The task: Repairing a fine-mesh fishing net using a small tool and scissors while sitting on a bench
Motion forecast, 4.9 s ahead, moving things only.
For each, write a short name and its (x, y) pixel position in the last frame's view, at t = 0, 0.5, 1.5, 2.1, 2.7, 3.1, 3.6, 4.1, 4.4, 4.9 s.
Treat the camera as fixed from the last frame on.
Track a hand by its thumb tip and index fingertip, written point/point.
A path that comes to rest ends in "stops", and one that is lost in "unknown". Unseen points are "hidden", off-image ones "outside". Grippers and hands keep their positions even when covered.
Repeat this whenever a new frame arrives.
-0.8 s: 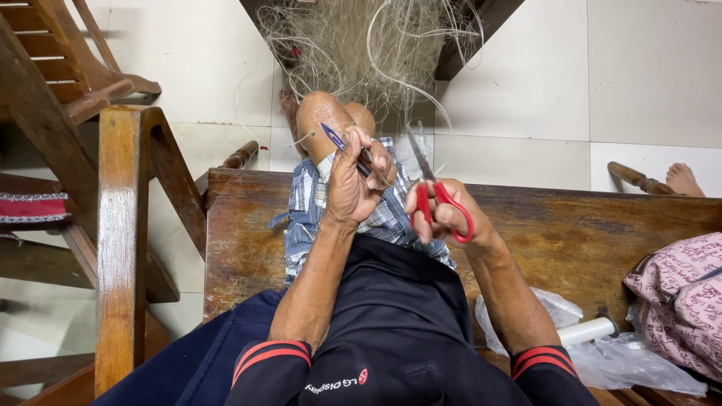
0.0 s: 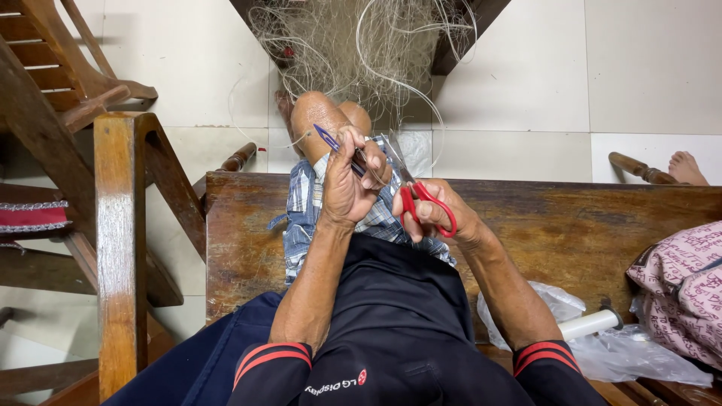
red-handled scissors: (411, 187) (409, 189) (395, 66) (491, 76) (540, 134) (565, 137) (575, 138) (584, 140) (579, 141) (578, 146)
blue netting needle: (338, 149) (338, 149) (306, 149) (257, 133) (268, 122) (270, 132) (282, 143) (290, 144) (302, 143) (319, 141)
clear nylon line of fishing net: (402, 85) (400, 85) (412, 155) (397, 129) (399, 142) (405, 133) (410, 133) (418, 142) (426, 144) (433, 147)
left hand: (348, 133)/(358, 141) (347, 133)/(357, 141) (316, 134)/(332, 145) (266, 118)/(283, 126) (276, 105)/(291, 111) (275, 111)/(295, 109) (282, 123)/(300, 122) (294, 123)/(308, 126) (313, 126)/(324, 124) (332, 126)/(340, 122)
right hand: (417, 211)/(394, 212) (410, 213)/(399, 212) (412, 54)/(374, 58) (509, 84)/(480, 63) (544, 137)/(529, 115) (555, 134)/(551, 115) (565, 137)/(558, 117) (571, 142)/(563, 120) (565, 143)/(556, 121) (564, 154)/(552, 126)

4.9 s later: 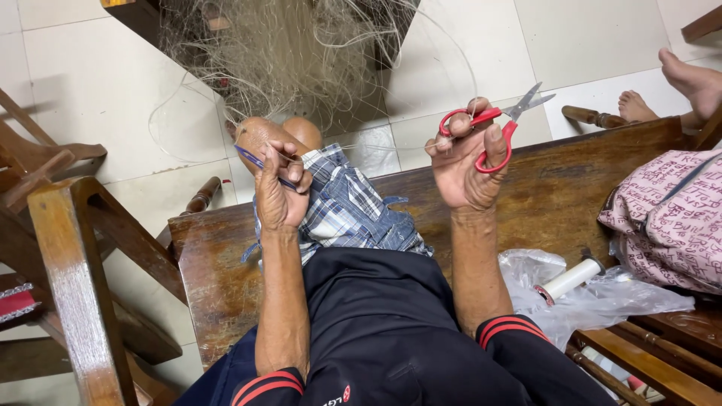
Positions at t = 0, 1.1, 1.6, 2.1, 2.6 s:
red-handled scissors: (505, 117) (509, 114) (508, 109) (510, 111) (491, 126)
blue netting needle: (262, 166) (303, 152) (331, 162) (287, 134) (340, 183)
clear nylon line of fishing net: (372, 148) (390, 158) (395, 165) (394, 171) (402, 171)
left hand: (270, 148)/(278, 142) (328, 135)/(334, 130) (316, 125)/(352, 124) (308, 113)/(318, 106) (364, 173)/(377, 159)
right hand: (494, 127)/(477, 103) (499, 126)/(480, 100) (503, 125)/(479, 98) (504, 125)/(482, 99) (475, 141)/(461, 114)

